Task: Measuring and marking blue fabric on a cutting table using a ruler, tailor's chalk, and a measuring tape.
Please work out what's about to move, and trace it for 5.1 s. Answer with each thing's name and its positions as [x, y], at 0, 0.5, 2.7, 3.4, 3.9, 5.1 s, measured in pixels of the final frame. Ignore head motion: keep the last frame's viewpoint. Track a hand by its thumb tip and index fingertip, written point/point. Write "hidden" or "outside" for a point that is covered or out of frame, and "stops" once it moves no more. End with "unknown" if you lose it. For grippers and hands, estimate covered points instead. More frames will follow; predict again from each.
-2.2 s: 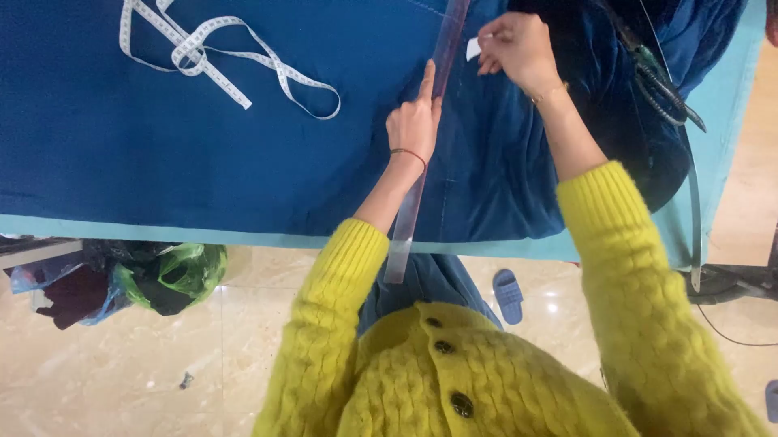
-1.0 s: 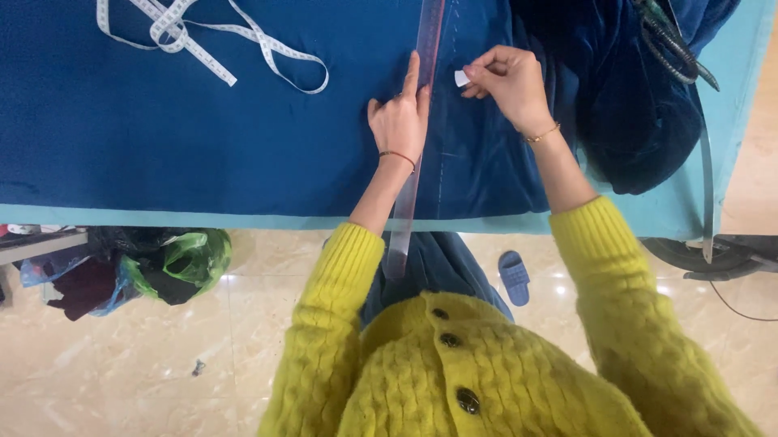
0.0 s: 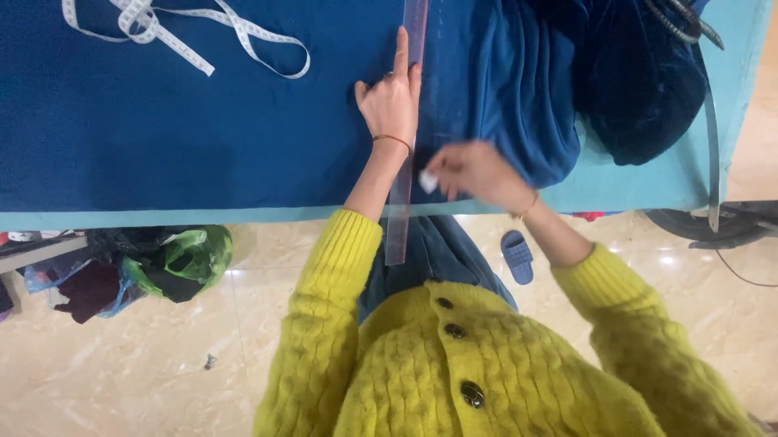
clear ruler with red edge: [411, 83] [411, 84] [429, 127] [399, 237] [414, 255] [403, 181]
white tailor's chalk: [428, 181] [424, 137] [408, 269] [388, 285] [410, 273] [431, 145]
right hand: [431, 175]/[426, 176] [431, 135]/[425, 140] [415, 273]/[410, 274] [395, 286]/[391, 284] [417, 274]/[412, 278] [434, 145]/[435, 143]

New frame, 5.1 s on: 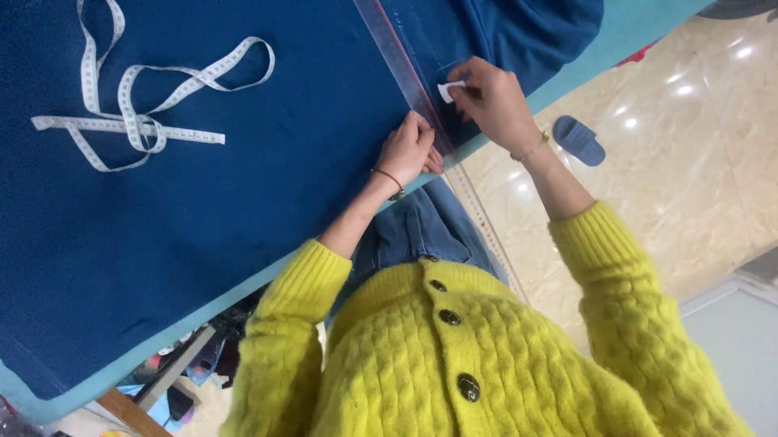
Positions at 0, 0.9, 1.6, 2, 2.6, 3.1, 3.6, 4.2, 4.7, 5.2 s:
clear ruler with red edge: [438, 140] [441, 137] [450, 164] [507, 227] [485, 204] [492, 211] [488, 217] [482, 207] [424, 146] [428, 119]
white tailor's chalk: [449, 91] [458, 132] [477, 211] [506, 251] [486, 216] [495, 204] [417, 76] [419, 125] [421, 165] [464, 189]
left hand: [431, 129]/[425, 134] [436, 123]/[428, 129] [440, 151]/[432, 160] [426, 121]/[427, 77] [424, 116]/[427, 96] [426, 119]/[429, 98] [432, 135]/[429, 91] [435, 134]/[427, 92] [388, 74]/[372, 45] outside
right hand: [452, 88]/[451, 86] [462, 130]/[461, 133] [485, 208]/[483, 210] [513, 245]/[508, 253] [495, 212]/[490, 221] [498, 197]/[496, 203] [421, 75]/[421, 68] [496, 160]/[489, 167] [431, 159]/[429, 174] [471, 183]/[467, 201]

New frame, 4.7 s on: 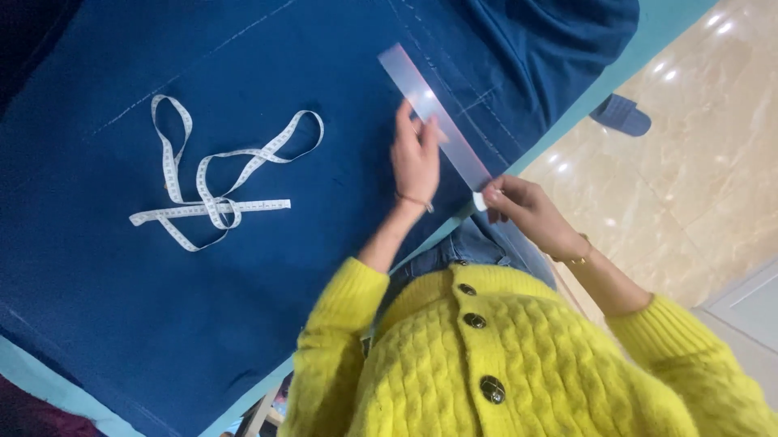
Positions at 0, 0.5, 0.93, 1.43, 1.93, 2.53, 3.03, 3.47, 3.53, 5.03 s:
clear ruler with red edge: [480, 182] [477, 153] [477, 148] [478, 147] [478, 149] [474, 147] [454, 122] [451, 112] [451, 110] [458, 142]
white tailor's chalk: [480, 200] [525, 213] [528, 212] [525, 212] [528, 214] [512, 133] [434, 47] outside outside [539, 224]
left hand: [433, 122]/[412, 97] [399, 36]/[373, 4] [396, 36]/[360, 0] [396, 39]/[362, 1] [401, 41]/[365, 3] [402, 38]/[367, 5] [403, 38]/[366, 6] [406, 35]/[369, 3] [405, 36]/[367, 3] [384, 79]/[349, 46]
right hand: [491, 195]/[489, 206] [532, 207]/[530, 224] [533, 205]/[535, 222] [531, 206]/[528, 220] [535, 207]/[531, 222] [519, 130]/[518, 134] unknown

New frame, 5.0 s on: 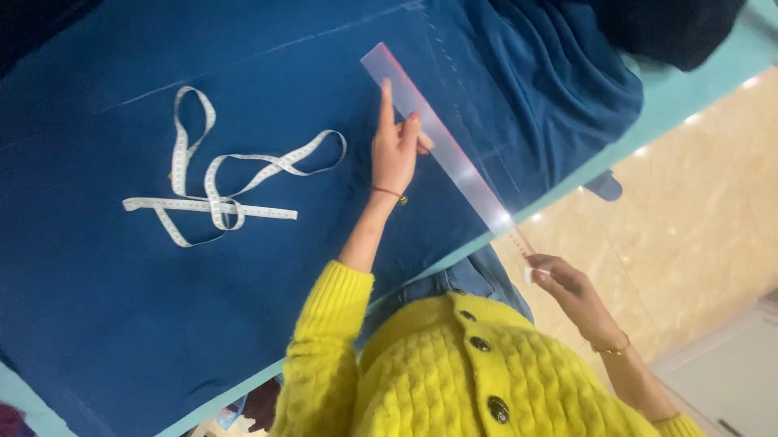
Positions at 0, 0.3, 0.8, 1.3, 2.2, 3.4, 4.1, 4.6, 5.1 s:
clear ruler with red edge: [472, 186] [456, 211] [440, 160] [276, 115] [211, 89] [224, 86] stops
white tailor's chalk: [532, 274] [515, 280] [511, 207] [337, 115] [299, 74] [430, 57] [339, 40] [247, 57] [245, 58]
white measuring tape: [216, 192] [216, 192] [213, 194] [226, 220] [240, 274] stops
left hand: [415, 116]/[387, 79] [385, 145]/[361, 117] [305, 191]/[300, 195] [234, 242]/[220, 241] [239, 157]/[192, 142] [265, 104]/[219, 95] [329, 94]/[286, 63] [326, 95]/[285, 64] [362, 93]/[326, 69]
right hand: [535, 272]/[525, 269] [516, 278]/[515, 281] [511, 205]/[515, 208] [335, 110]/[342, 109] [303, 67]/[310, 69] [430, 57]/[432, 59] [345, 39]/[344, 40] [248, 56]/[243, 53] [244, 56]/[244, 58]

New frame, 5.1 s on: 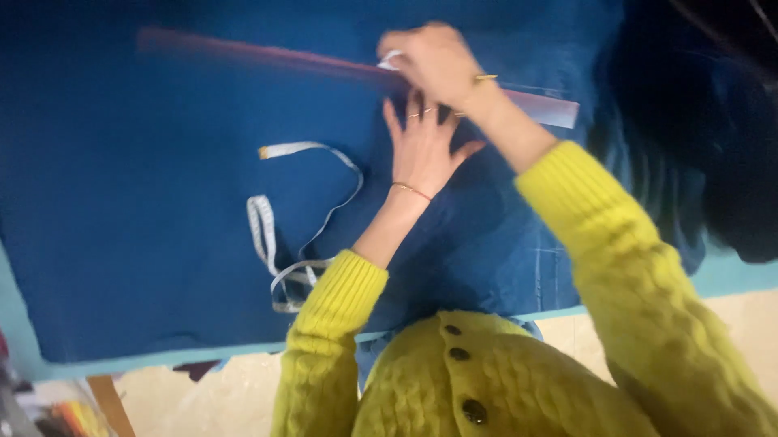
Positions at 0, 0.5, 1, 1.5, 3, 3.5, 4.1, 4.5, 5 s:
clear ruler with red edge: [359, 73] [388, 72] [402, 74] [317, 104] [373, 137] [544, 384] [758, 198] outside outside
white tailor's chalk: [390, 59] [454, 74] [516, 89] [463, 77] [513, 241] [516, 273] [735, 132] [581, 207] [350, 356]
white measuring tape: [286, 249] [286, 249] [286, 249] [286, 249] [286, 249] [286, 249] [287, 261] [295, 286] [278, 335]
left hand: [479, 142]/[456, 105] [488, 147]/[470, 91] [531, 157]/[523, 109] [377, 77]/[336, 59] [393, 97]/[366, 79] [493, 252]/[486, 237] [318, 219]/[291, 210] [327, 231]/[330, 233] [288, 311]/[289, 301]
right hand: [391, 57]/[390, 58] [578, 98]/[574, 106] [521, 84]/[537, 96] [471, 73]/[464, 71] [518, 243]/[523, 236] [517, 275]/[530, 270] [748, 133]/[745, 144] [586, 211]/[592, 215] [347, 356]/[351, 352]

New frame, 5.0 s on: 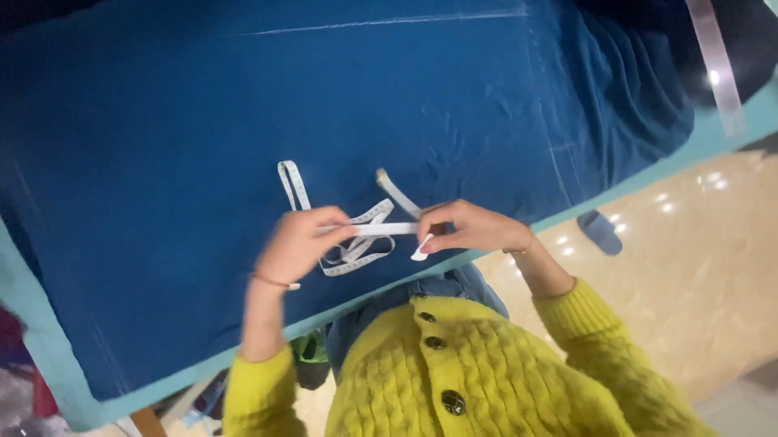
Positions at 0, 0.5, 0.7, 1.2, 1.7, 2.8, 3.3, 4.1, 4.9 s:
white tailor's chalk: [422, 249] [475, 188] [461, 179] [465, 187] [556, 221] [542, 225] stops
white measuring tape: [355, 231] [254, 176] [250, 161] [262, 138] [275, 191] [305, 246] [235, 322] [273, 316] [284, 325]
left hand: [352, 229]/[349, 224] [151, 180]/[136, 181] [120, 148]/[101, 144] [436, 182]/[437, 180] [477, 217]/[468, 225] [376, 263]/[374, 269] [165, 349]/[172, 358] unknown
right hand: [420, 247]/[421, 247] [475, 193]/[470, 188] [459, 181]/[460, 179] [462, 189]/[466, 188] [552, 225]/[559, 221] [544, 225]/[551, 216] [553, 220]/[551, 203] [550, 216]/[547, 206] [546, 220]/[545, 212]

